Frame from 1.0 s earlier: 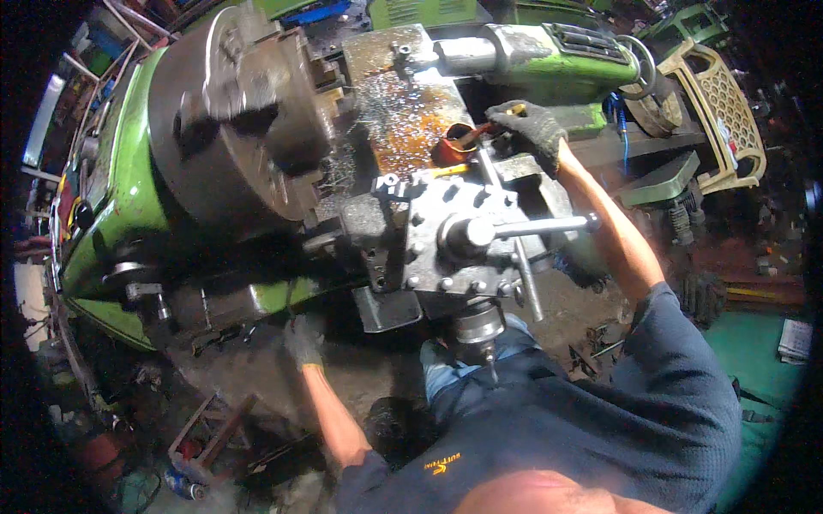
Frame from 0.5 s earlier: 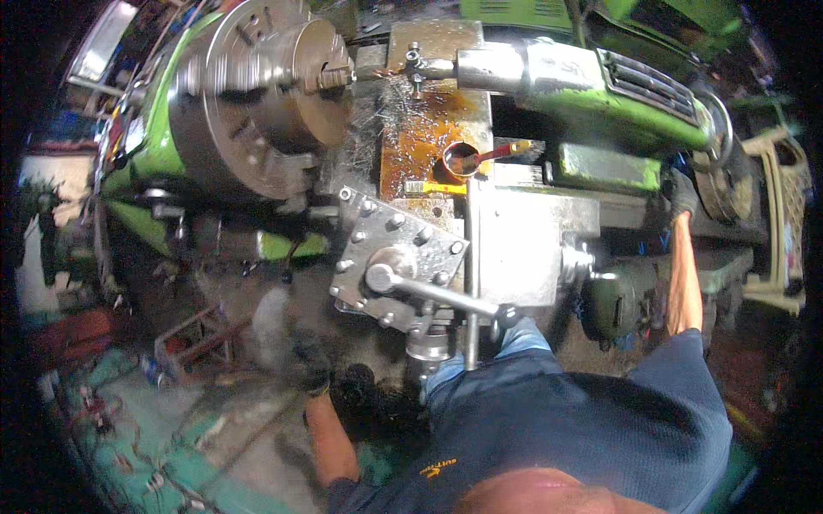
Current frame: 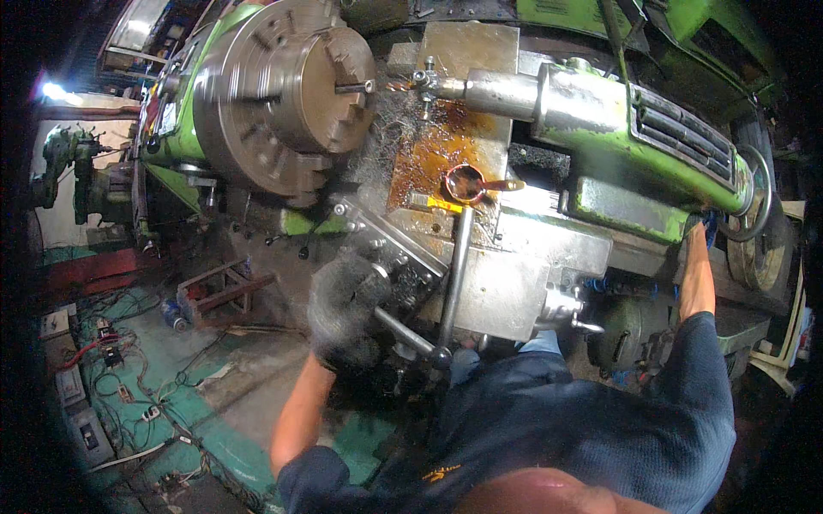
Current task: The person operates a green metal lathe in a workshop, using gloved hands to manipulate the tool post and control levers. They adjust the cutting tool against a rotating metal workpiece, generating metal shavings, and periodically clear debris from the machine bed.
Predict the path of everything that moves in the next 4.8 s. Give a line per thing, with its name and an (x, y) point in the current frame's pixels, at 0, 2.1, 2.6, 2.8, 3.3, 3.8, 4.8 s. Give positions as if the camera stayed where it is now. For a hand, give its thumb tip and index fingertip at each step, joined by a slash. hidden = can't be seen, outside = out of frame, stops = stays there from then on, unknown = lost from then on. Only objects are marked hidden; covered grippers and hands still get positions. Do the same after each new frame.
left hand: (388, 308)/(381, 274) (397, 287)/(396, 264) (390, 278)/(392, 260) (391, 278)/(395, 261) (388, 260)/(379, 246) (368, 235)/(360, 219) (365, 235)/(352, 225)
right hand: (686, 221)/(687, 221) (605, 357)/(610, 356) (550, 407)/(551, 407) (576, 377)/(582, 373) (694, 283)/(697, 271) (716, 107)/(712, 93) (697, 98)/(690, 76)

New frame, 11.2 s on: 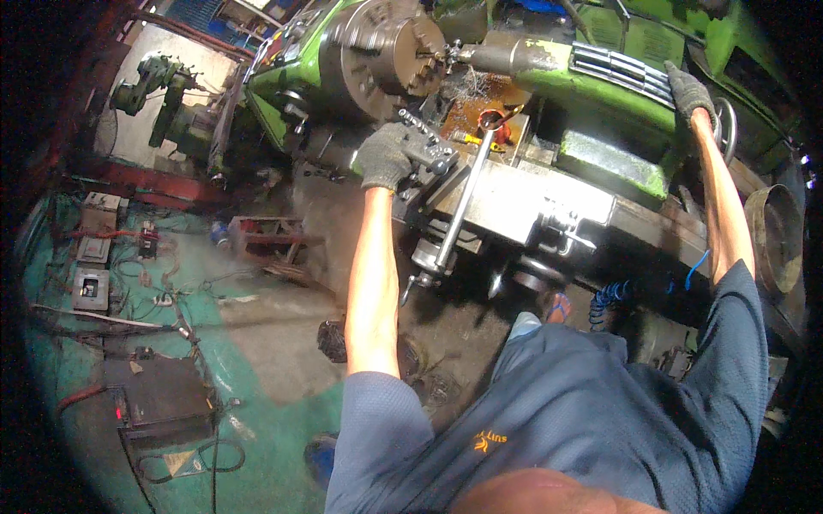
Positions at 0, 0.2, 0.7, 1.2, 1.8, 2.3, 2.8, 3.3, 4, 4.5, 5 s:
left hand: (412, 143)/(407, 135) (413, 142)/(407, 138) (413, 145)/(408, 136) (410, 145)/(407, 136) (413, 141)/(410, 133) (423, 136)/(410, 135) (423, 136)/(411, 135) (414, 143)/(410, 133) (425, 138)/(411, 136) (438, 131)/(427, 132) (446, 141)/(440, 139)
right hand: (665, 67)/(672, 72) (661, 68)/(668, 73) (665, 66)/(670, 73) (666, 60)/(674, 77) (670, 65)/(675, 72) (675, 73)/(672, 64) (675, 73)/(671, 63) (669, 66)/(674, 70) (669, 68)/(670, 64) (683, 92)/(683, 79) (524, 188)/(533, 174)

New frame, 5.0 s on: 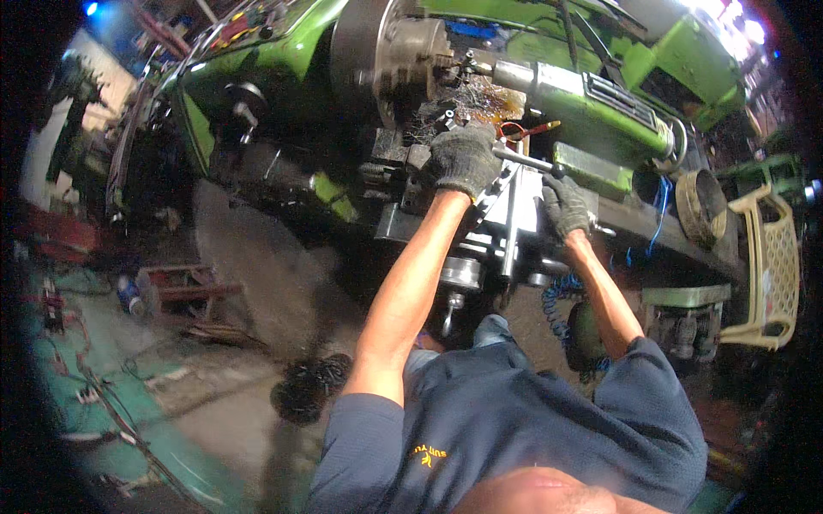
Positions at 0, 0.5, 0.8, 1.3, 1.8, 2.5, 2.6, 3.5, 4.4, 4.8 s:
left hand: (497, 148)/(487, 146) (493, 165)/(488, 147) (417, 173)/(417, 152) (322, 220)/(332, 229) (332, 205)/(332, 208) stops

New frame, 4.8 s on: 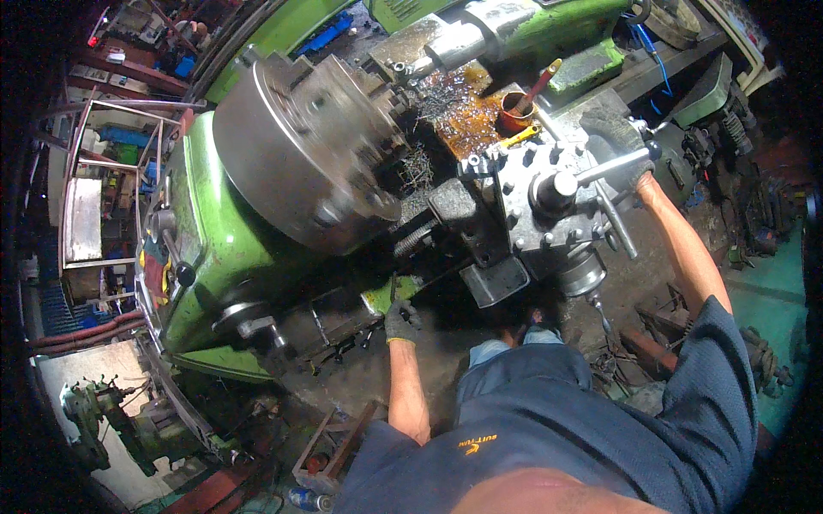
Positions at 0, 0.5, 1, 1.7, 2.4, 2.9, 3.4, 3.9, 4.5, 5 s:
thin bent metal control lever: (393, 292) (394, 292) (411, 298) (414, 299) (496, 321) stops
left hand: (399, 297)/(404, 301) (400, 298)/(403, 304) (432, 316)/(433, 320) (442, 321)/(430, 321) (572, 155)/(554, 139) (542, 144)/(532, 148) (522, 144)/(513, 147) (533, 145)/(525, 153) (527, 151)/(519, 149) (531, 146)/(521, 143)
right hand: (594, 142)/(590, 125) (596, 141)/(590, 125) (597, 141)/(592, 125) (596, 143)/(591, 125) (582, 145)/(582, 128) stops

